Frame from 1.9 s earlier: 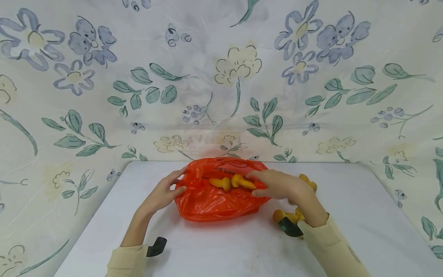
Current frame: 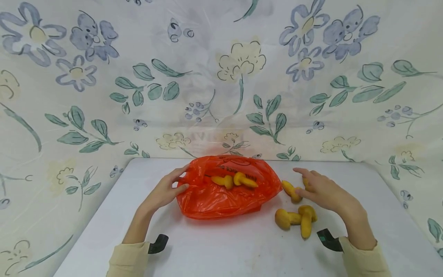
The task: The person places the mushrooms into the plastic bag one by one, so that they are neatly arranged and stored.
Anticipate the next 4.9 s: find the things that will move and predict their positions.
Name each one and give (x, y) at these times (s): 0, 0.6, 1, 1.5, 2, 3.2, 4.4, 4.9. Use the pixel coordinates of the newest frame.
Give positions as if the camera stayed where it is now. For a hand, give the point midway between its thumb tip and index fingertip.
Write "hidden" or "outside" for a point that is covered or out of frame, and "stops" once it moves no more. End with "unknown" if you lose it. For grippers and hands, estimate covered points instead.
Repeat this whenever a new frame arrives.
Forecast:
yellow mushroom with brown cap: (307, 182) (307, 182) (307, 182) (307, 182) (313, 184) (319, 187) (319, 185) (318, 183)
right hand: (281, 181) (291, 178) (293, 180) (293, 182) (295, 184) (304, 188) (302, 187) (301, 185)

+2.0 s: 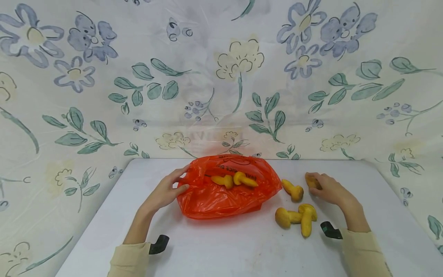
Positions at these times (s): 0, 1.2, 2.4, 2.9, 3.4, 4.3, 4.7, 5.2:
yellow mushroom with brown cap: (313, 182) (319, 184) (319, 182) (318, 180) (313, 178) (303, 180) (298, 183) (291, 185)
right hand: (295, 182) (304, 186) (302, 185) (301, 183) (295, 181) (285, 183) (281, 185) (274, 188)

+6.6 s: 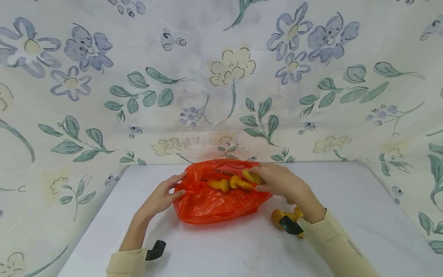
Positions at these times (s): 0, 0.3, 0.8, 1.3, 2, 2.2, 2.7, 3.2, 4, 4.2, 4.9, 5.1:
yellow mushroom with brown cap: (253, 178) (243, 181) (232, 186) (220, 191) (211, 194) (209, 195) (208, 194) (209, 193) (214, 192) stops
right hand: (241, 182) (232, 184) (221, 190) (208, 194) (198, 197) (196, 198) (194, 197) (196, 196) (203, 194) (205, 191) stops

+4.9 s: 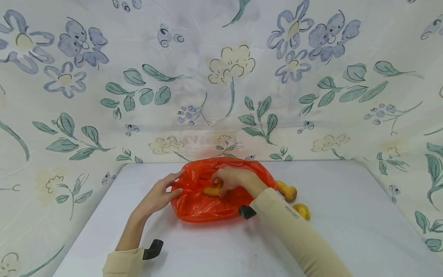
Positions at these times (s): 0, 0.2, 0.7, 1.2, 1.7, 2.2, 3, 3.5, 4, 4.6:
right hand: (204, 189) (204, 189) (208, 187) (214, 188) (223, 188) (235, 186) (256, 185) (265, 185) (269, 185) (273, 187)

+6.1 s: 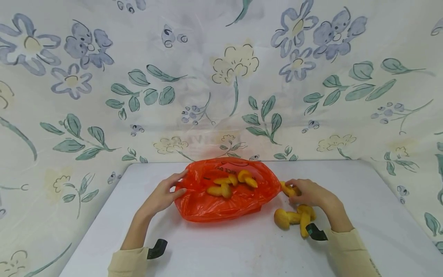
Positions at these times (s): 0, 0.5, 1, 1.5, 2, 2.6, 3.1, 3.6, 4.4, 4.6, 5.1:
yellow mushroom with brown cap: (289, 189) (291, 189) (292, 188) (292, 187) (293, 184) (294, 181) (292, 179) (289, 181) (281, 183) (276, 182) (264, 176)
right hand: (274, 193) (275, 193) (276, 192) (276, 190) (277, 187) (280, 185) (279, 183) (275, 184) (268, 185) (265, 183) (254, 177)

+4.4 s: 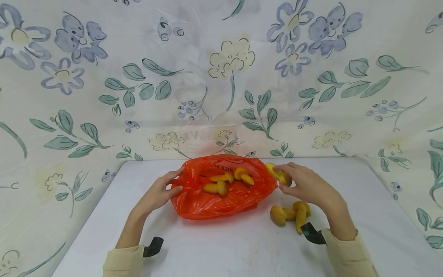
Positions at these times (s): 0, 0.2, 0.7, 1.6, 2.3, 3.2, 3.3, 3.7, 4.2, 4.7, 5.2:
yellow mushroom with brown cap: (280, 175) (276, 174) (265, 168) (245, 173) (238, 178) (231, 180) (232, 180) (232, 182) (232, 184) (233, 185) (235, 186)
right hand: (265, 179) (262, 178) (251, 172) (234, 176) (226, 180) (220, 183) (220, 183) (220, 183) (220, 183) (222, 183) (227, 180)

